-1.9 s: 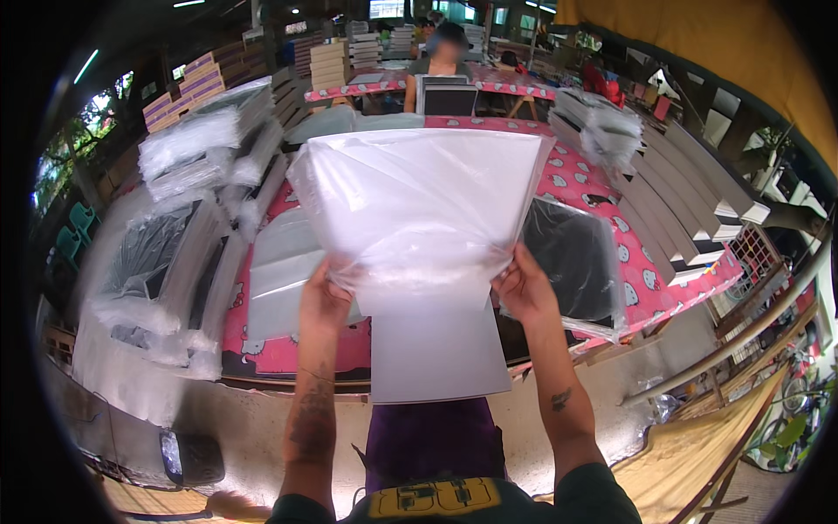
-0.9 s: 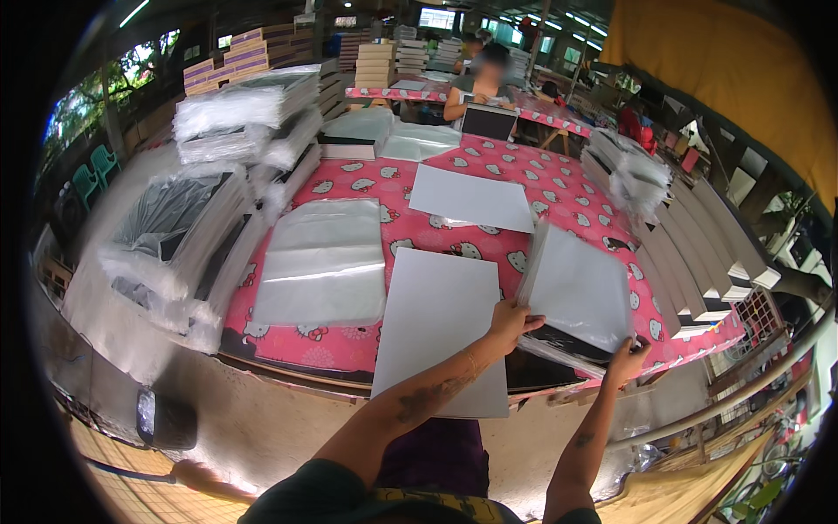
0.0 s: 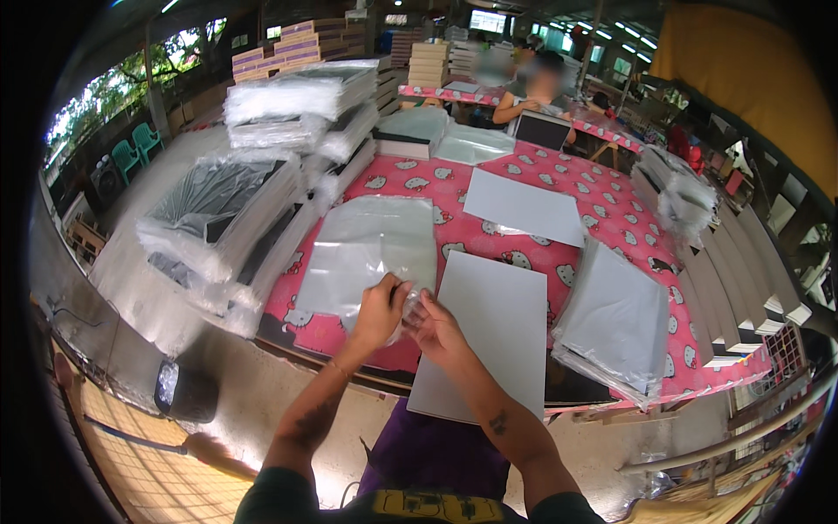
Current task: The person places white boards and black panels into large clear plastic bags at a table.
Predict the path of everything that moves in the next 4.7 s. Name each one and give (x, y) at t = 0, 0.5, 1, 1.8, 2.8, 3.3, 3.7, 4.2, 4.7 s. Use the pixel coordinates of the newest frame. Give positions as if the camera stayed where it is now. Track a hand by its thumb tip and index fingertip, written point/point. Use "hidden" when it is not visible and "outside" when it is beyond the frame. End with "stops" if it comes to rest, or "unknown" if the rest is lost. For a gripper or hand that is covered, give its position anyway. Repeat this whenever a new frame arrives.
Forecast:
clear plastic bag: (377, 269) (452, 292) (484, 296) (493, 314) (531, 326) (620, 358) (604, 339) (617, 348) (527, 356)
clear plastic bag: hidden hidden hidden hidden (429, 323) (254, 194) (440, 293) (396, 257) (388, 263)
clear plastic bag: hidden (360, 242) (392, 252) (368, 265) (395, 260) (395, 260) hidden hidden hidden
left hand: (404, 284)/(397, 291) (318, 190)/(324, 206) (370, 259)/(364, 251) (359, 289)/(354, 283) (480, 334)/(471, 333) (255, 227)/(242, 218) (476, 334)/(476, 316) (427, 286)/(414, 273) (447, 329)/(451, 315)
right hand: (433, 289)/(412, 290) (519, 288)/(517, 283) (536, 304)/(531, 303) (526, 326)/(539, 320) (514, 352)/(506, 346) (688, 372)/(681, 359) (494, 338)/(491, 341) (543, 339)/(541, 344) (528, 368)/(528, 347)

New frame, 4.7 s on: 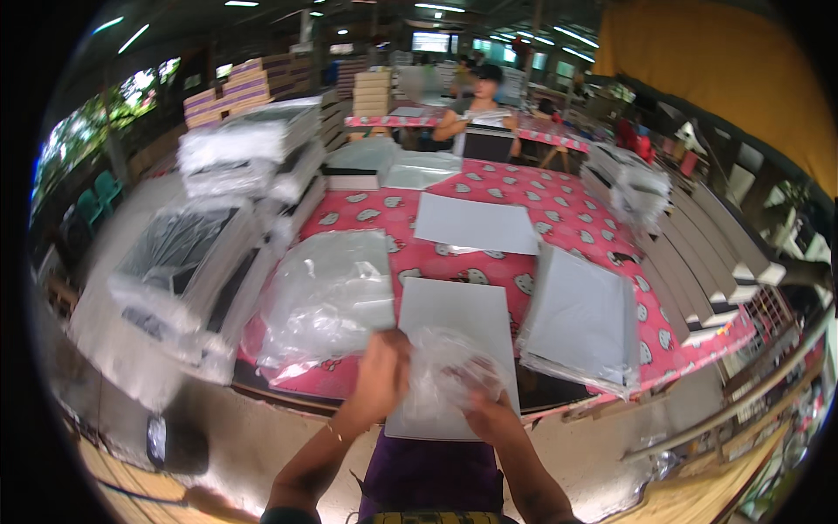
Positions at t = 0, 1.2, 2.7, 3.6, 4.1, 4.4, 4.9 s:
white and black board: (454, 343) (454, 343) (455, 360) (453, 247) (506, 242) (576, 309) (579, 313)
clear plastic bag: (448, 369) (473, 387) (444, 457) (453, 250) (505, 247) (574, 312) (579, 315)
left hand: (405, 354)/(406, 340) (408, 347)/(415, 363) (381, 452)/(382, 423) (366, 307)/(375, 306) (447, 293)/(442, 283) (524, 331)/(529, 330) (527, 354)/(529, 341)
right hand: (489, 380)/(486, 360) (529, 391)/(511, 396) (520, 448)/(521, 427) (525, 314)/(517, 311) (557, 321)/(563, 315) (621, 360)/(618, 352) (558, 365)/(580, 344)

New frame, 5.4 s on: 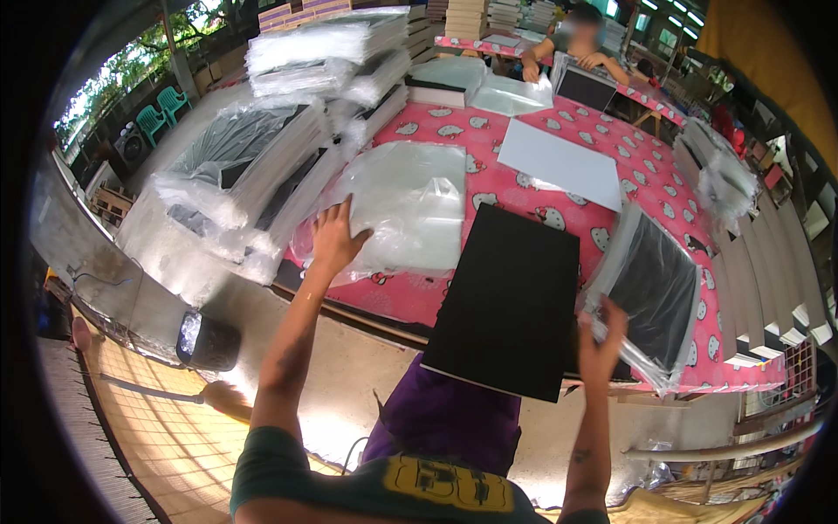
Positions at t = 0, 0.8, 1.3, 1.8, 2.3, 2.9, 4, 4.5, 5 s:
clear plastic bag: (386, 210) (529, 272) (513, 259) (536, 290) (523, 299) (537, 293) (518, 345) (554, 375) (518, 331)
left hand: (362, 226)/(355, 205) (531, 251)/(525, 243) (490, 249)/(485, 243) (524, 299)/(520, 284) (484, 267)/(477, 268) (451, 220)/(457, 244) (427, 307)/(444, 302) (458, 346)/(470, 345) (431, 313)/(462, 321)
right hand: (581, 314)/(599, 296) (556, 290)/(551, 285) (572, 306)/(567, 299) (539, 306)/(532, 301) (539, 319)/(536, 313) (560, 304)/(566, 288) (608, 356)/(594, 366) (619, 352)/(596, 330) (621, 358)/(602, 351)

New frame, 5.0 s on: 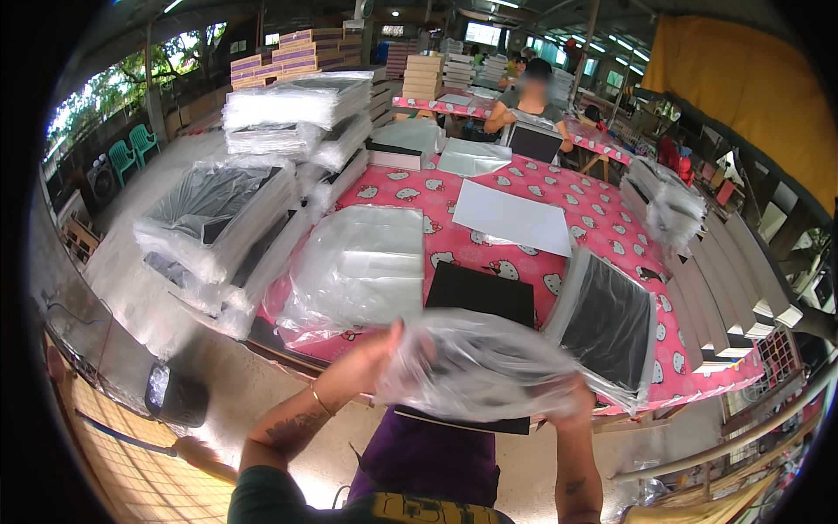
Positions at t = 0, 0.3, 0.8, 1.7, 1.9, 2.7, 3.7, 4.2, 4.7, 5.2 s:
clear plastic bag: (478, 367) (454, 384) (457, 434) (501, 246) (498, 246) (537, 237) (610, 320) (598, 324) stops
white and black board: (475, 334) (475, 334) (473, 349) (500, 242) (496, 248) (536, 237) (610, 318) (598, 322) stops
clear plastic bag: (354, 271) (354, 271) (354, 271) (354, 271) (354, 271) (354, 271) (354, 271) (354, 276) (362, 299) (430, 341)
left hand: (400, 362)/(428, 368) (392, 388)/(407, 390) (388, 414)/(392, 395) (386, 254)/(395, 232) (389, 306)/(393, 297) (417, 296)/(417, 294) (565, 339)/(562, 327) (408, 304)/(404, 283) (416, 340)/(407, 326) (420, 332)/(413, 334)
right hand: (582, 386)/(563, 383) (555, 414)/(534, 400) (529, 442)/(536, 422) (595, 304)/(585, 288) (538, 336)/(532, 335) (568, 316)/(563, 315) (637, 383)/(641, 382) (649, 398)/(655, 394) (437, 340)/(417, 339) (479, 360)/(475, 351)

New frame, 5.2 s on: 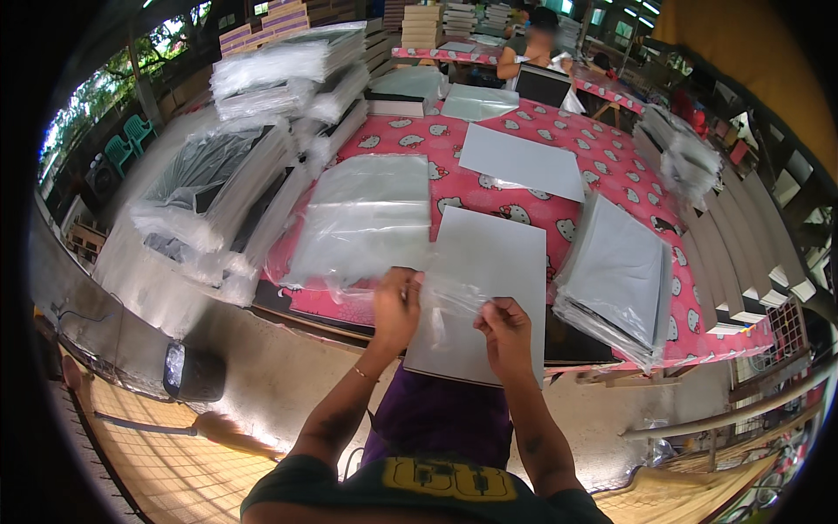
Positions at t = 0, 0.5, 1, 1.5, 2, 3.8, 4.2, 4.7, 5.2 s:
clear plastic bag: (439, 291) (480, 306) (532, 223) (469, 352) (520, 361) (599, 198) (629, 264) (621, 277) (622, 274)
white and black board: (482, 291) (482, 291) (482, 291) (482, 291) (482, 291) (597, 194) (628, 262) (621, 274) (622, 271)
clear plastic bag: (360, 220) (360, 220) (360, 220) (360, 220) (360, 220) (360, 220) (360, 220) (360, 220) (332, 239)
left hand: (428, 281)/(421, 284) (425, 286)/(434, 237) (429, 256)/(427, 231) (402, 315)/(412, 302) (416, 380)/(417, 376) (507, 241)/(506, 244) (574, 273)/(574, 268) (558, 289)/(554, 270) (402, 269)/(395, 274)
right hand: (490, 310)/(486, 300) (493, 334)/(490, 325) (597, 293)/(601, 282) (540, 388)/(527, 372) (601, 358)/(589, 352) (635, 284)/(627, 281) (661, 319)/(663, 315) (661, 356)/(675, 354) (451, 337)/(447, 316)

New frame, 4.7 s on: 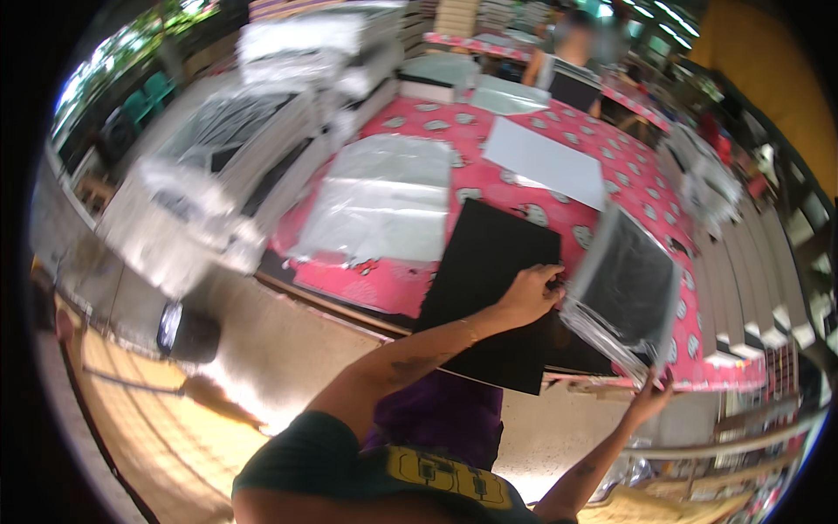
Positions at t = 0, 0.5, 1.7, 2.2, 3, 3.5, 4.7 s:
clear plastic bag: (377, 200) (364, 222) (454, 298) (485, 297) (549, 368) (483, 369) (466, 392)
white and black board: (487, 282) (487, 282) (487, 282) (487, 282) (487, 282) (487, 282) (489, 305)
left hand: (561, 291)/(560, 271) (406, 255)/(398, 259) (444, 276)/(442, 274) (438, 266)/(449, 239) (446, 354)/(458, 351) (412, 327)/(427, 332) (392, 363)/(398, 338)
right hand: (654, 369)/(669, 369) (450, 330)/(447, 307) (515, 308)/(504, 295) (542, 307)/(547, 304) (608, 353)/(591, 348) (560, 404)/(539, 406) (545, 400)/(547, 396)

